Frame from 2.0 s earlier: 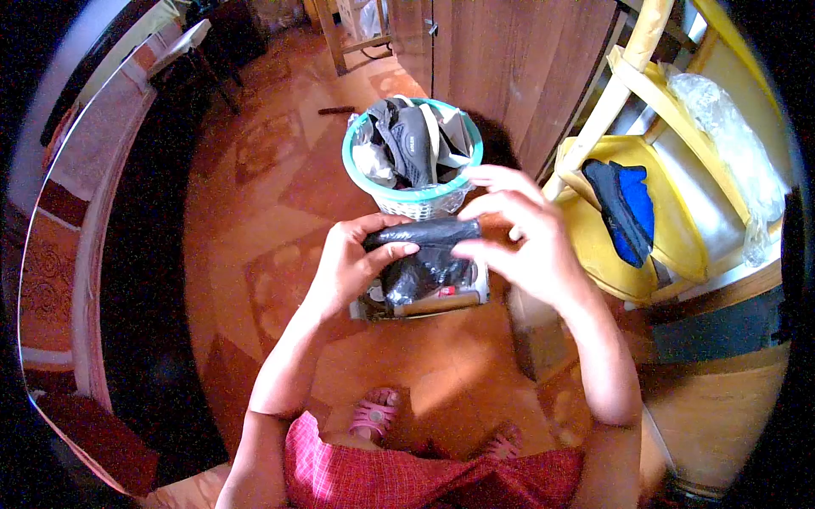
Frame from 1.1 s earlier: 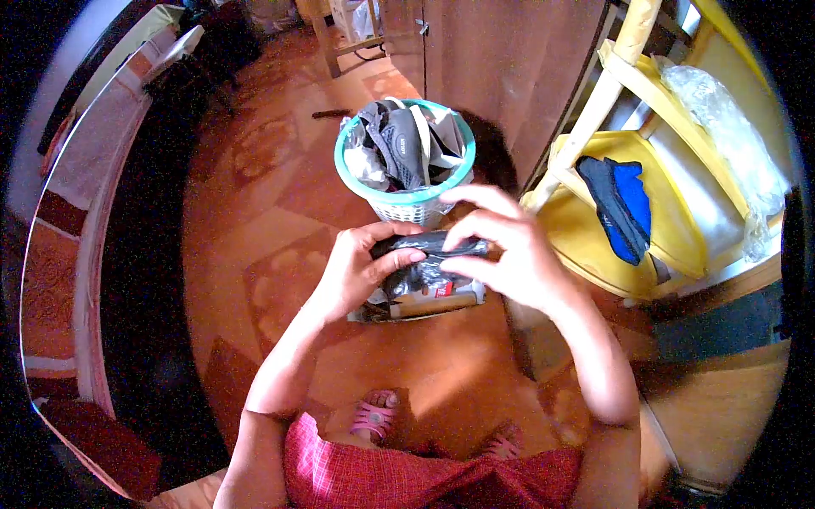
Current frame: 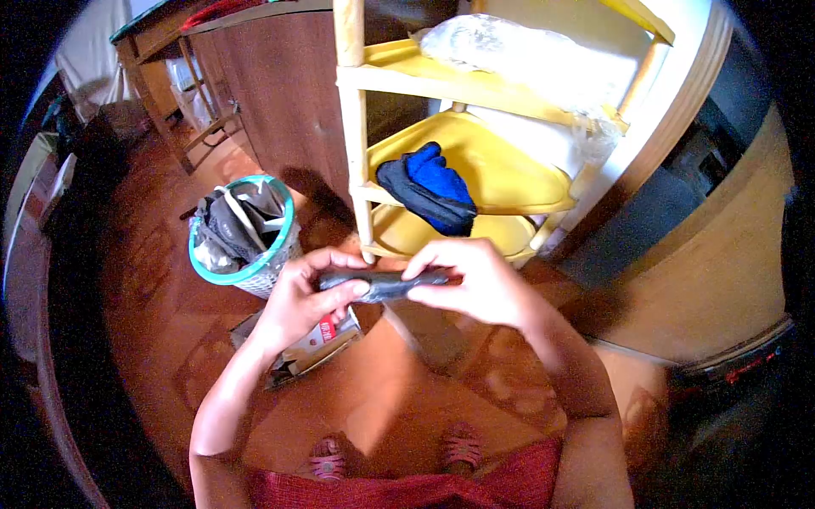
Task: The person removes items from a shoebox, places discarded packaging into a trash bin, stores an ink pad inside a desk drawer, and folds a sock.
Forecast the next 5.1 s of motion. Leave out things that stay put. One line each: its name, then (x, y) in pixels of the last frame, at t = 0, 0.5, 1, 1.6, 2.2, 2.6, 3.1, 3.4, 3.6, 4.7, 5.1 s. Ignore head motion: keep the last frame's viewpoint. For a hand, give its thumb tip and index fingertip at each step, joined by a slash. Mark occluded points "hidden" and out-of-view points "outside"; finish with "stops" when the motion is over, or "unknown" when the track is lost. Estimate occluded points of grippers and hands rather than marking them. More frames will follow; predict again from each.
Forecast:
rolled black plastic bag: (385, 285) (531, 170) (536, 197) stops
red and white booklet: (316, 336) (316, 336) (316, 336) (293, 321) (267, 329) (263, 320) (257, 315) (262, 317) (263, 317) (281, 311) (361, 294)
left hand: (365, 289)/(363, 267) (346, 310)/(344, 296) (255, 356)/(248, 345) (250, 353)/(247, 345) (229, 330)/(233, 321) (244, 341)/(244, 341) (235, 347)/(237, 351) (292, 371)/(292, 360) (291, 374)/(290, 358) (271, 330)/(250, 299) (316, 326)/(287, 264)
right hand: (417, 294)/(414, 280) (540, 185)/(549, 181) (342, 308)/(332, 304) (299, 314)/(302, 312) (274, 317)/(275, 317) (269, 267)/(277, 280) (277, 252)/(286, 266) (277, 295)/(264, 249) (279, 295)/(260, 250) (316, 292)/(324, 260) (367, 305)/(371, 267)

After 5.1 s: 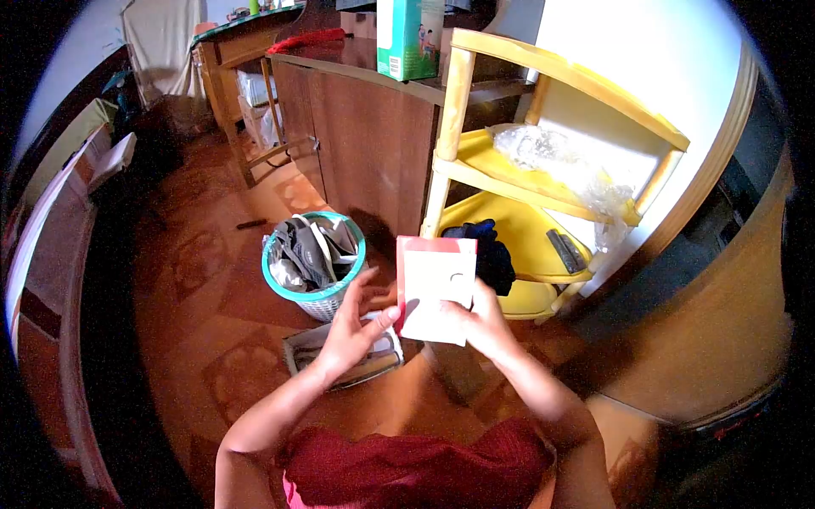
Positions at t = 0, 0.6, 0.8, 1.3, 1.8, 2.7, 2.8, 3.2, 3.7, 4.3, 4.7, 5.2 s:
red and white booklet: (436, 289) (420, 163) (473, 35) outside (358, 25) (401, 145) (395, 144) (333, 227) (363, 340) (358, 336) (306, 271) (327, 309)
green and white carton: (410, 38) (410, 38) (410, 38) (411, 33) (329, 103) (291, 233) (285, 237) (299, 273) (323, 343) (324, 338) (333, 334) (323, 335)
left hand: (399, 312)/(380, 272) (388, 192)/(373, 158) (387, 86)/(348, 63) (425, 46)/(382, 24) (333, 160)/(294, 102) (305, 278)/(257, 245) (300, 279)/(247, 249) (316, 304)/(263, 268) (326, 364)/(300, 333) (319, 337)/(310, 319) (305, 351)/(304, 334) (299, 350)/(306, 329)
right hand: (436, 303)/(440, 279) (428, 178)/(442, 150) (479, 45)/(501, 6) outside (328, 110)/(369, 41) (393, 201)/(400, 131) (402, 216)/(397, 180) (326, 265)/(335, 219) (348, 323)/(356, 330) (346, 325)/(349, 325) (313, 280)/(312, 273) (339, 303)/(338, 299)

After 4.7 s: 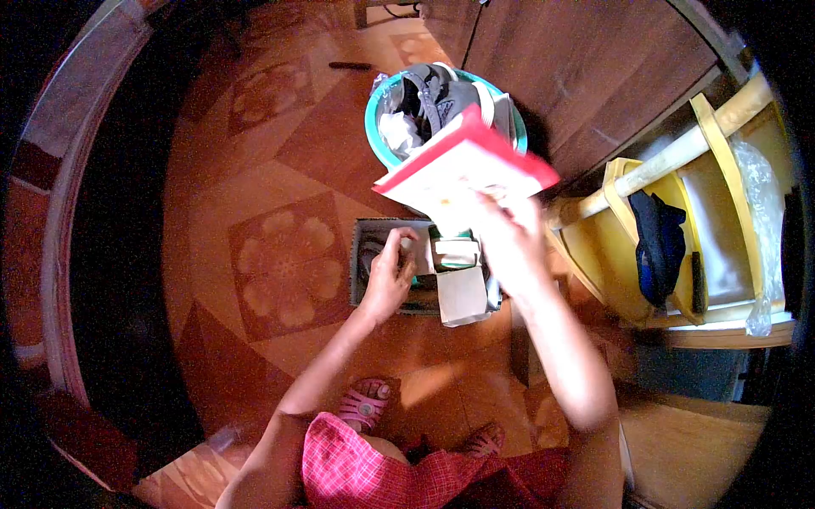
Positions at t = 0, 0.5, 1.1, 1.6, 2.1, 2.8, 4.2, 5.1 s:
red and white booklet: (465, 172) (459, 218) (469, 215) (468, 210) (461, 232) (450, 235) (430, 239) hidden
green and white carton: (455, 255) (440, 250) (445, 249) (446, 251) (442, 261) (443, 264) (442, 261) (435, 254)
left hand: (407, 263)/(412, 241) (396, 255)/(415, 229) (414, 262)/(423, 245) (448, 286)/(432, 255) (436, 277)/(433, 263) (437, 284)/(435, 269) (436, 282)/(443, 256) (431, 250)/(421, 226)
right hand: (475, 193)/(473, 176) (480, 216)/(480, 210) (480, 212)/(476, 210) (480, 212)/(476, 205) (458, 238)/(456, 233) (450, 245)/(442, 237) (452, 239)/(455, 239) (455, 266)/(445, 232)

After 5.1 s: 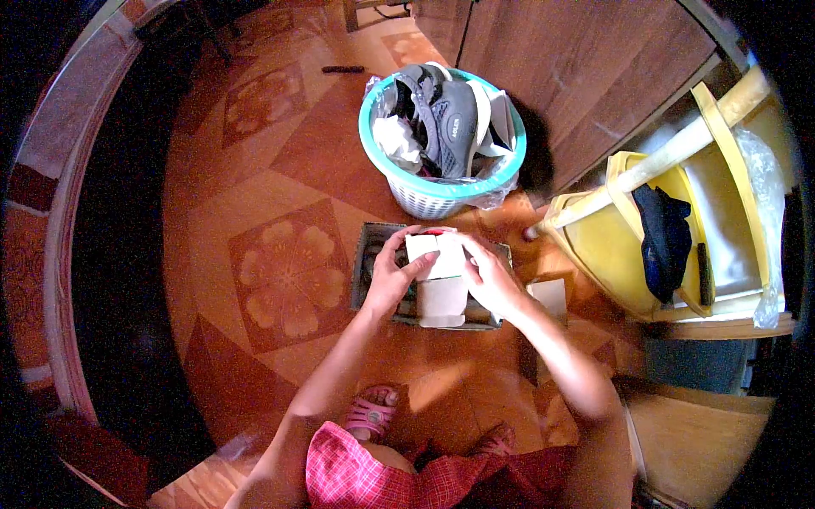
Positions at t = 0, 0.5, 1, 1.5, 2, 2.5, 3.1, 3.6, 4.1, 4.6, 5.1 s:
green and white carton: (437, 261) (437, 269) (437, 272) (443, 278) (443, 295) (441, 304) (438, 310) (439, 310) (442, 309) (442, 310) (449, 311)
left hand: (433, 256)/(421, 231) (435, 268)/(423, 241) (431, 275)/(421, 244) (412, 290)/(425, 252) (414, 298)/(429, 265) (411, 306)/(430, 276) (411, 310)/(430, 290) (413, 308)/(431, 289) (419, 306)/(432, 285) (442, 317)/(432, 284) (445, 320)/(447, 286)
right hand: (458, 272)/(446, 237) (453, 323)/(450, 292) (458, 311)/(461, 290) (463, 274)/(457, 256) (461, 285)/(456, 272) (462, 297)/(455, 282) (458, 308)/(456, 295) (457, 311)/(454, 295) (457, 303)/(456, 287) (457, 302)/(460, 284) (463, 305)/(466, 294)

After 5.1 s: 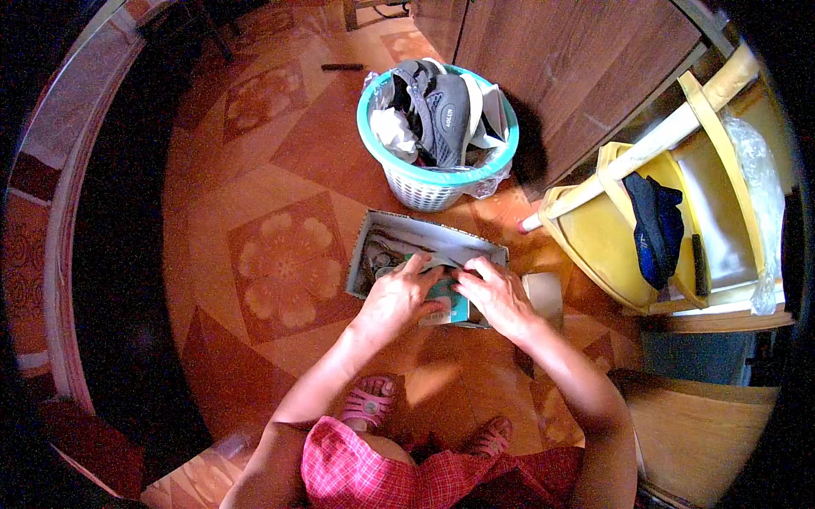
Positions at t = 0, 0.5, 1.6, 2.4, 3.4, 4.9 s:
green and white carton: (444, 296) (443, 295) (446, 299) (450, 298) (449, 279) (447, 283)
left hand: (441, 305)/(442, 271) (442, 303)/(433, 270) (437, 297)/(442, 277) (442, 302)/(444, 278) (454, 318)/(424, 240) (459, 329)/(406, 247)
right hand: (458, 291)/(462, 280) (456, 285)/(462, 275) (460, 290)/(461, 282) (456, 285)/(463, 276) (451, 334)/(452, 242) (438, 343)/(451, 238)

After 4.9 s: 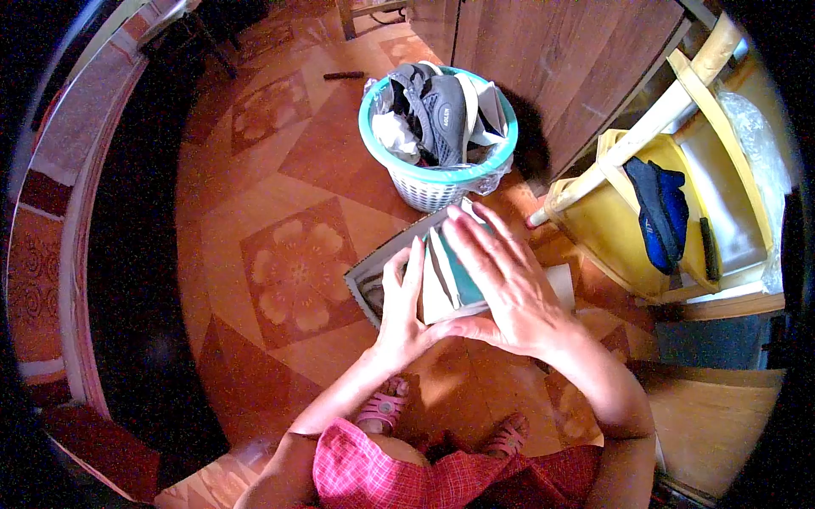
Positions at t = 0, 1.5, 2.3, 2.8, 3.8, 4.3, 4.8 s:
brown strap: (405, 241) (405, 241) (405, 241) (405, 241) (412, 261) (400, 282) (425, 255)
left hand: (466, 322)/(410, 242) (466, 312)/(391, 247) unknown
right hand: (444, 332)/(451, 226) (431, 339)/(432, 253) unknown

